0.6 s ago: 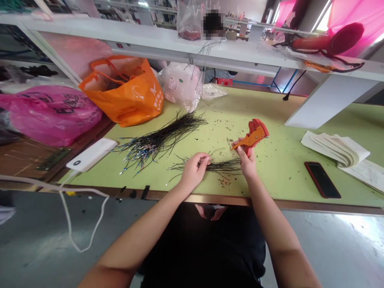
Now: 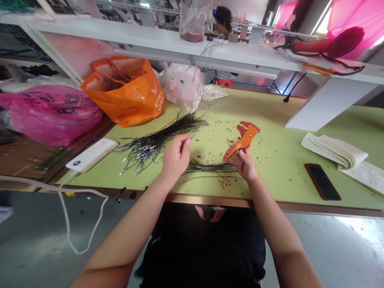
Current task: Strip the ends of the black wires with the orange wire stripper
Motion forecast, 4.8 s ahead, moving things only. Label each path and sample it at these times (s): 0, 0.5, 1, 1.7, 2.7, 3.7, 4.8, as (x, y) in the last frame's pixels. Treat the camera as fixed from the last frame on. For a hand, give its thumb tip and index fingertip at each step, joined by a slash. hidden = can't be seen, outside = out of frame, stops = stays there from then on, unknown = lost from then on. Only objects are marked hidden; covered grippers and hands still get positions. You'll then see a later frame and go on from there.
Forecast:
orange wire stripper: (244, 139) (242, 141) (241, 141) (244, 140) (233, 143) (225, 150) (225, 150)
single black wire: (190, 139) (208, 157) (211, 158) (219, 152) (211, 143) (203, 140) (203, 144)
left hand: (189, 140)/(189, 140) (203, 159)/(204, 159) (213, 161)/(211, 164) (222, 150)/(221, 153) (210, 144)/(214, 144) (209, 140)/(208, 139) (207, 141)/(210, 143)
right hand: (239, 151)/(232, 148) (230, 155)/(229, 147) (230, 152)/(228, 149) (233, 150)/(231, 148) (230, 155)/(222, 156) (226, 163)/(217, 164) (224, 160)/(219, 166)

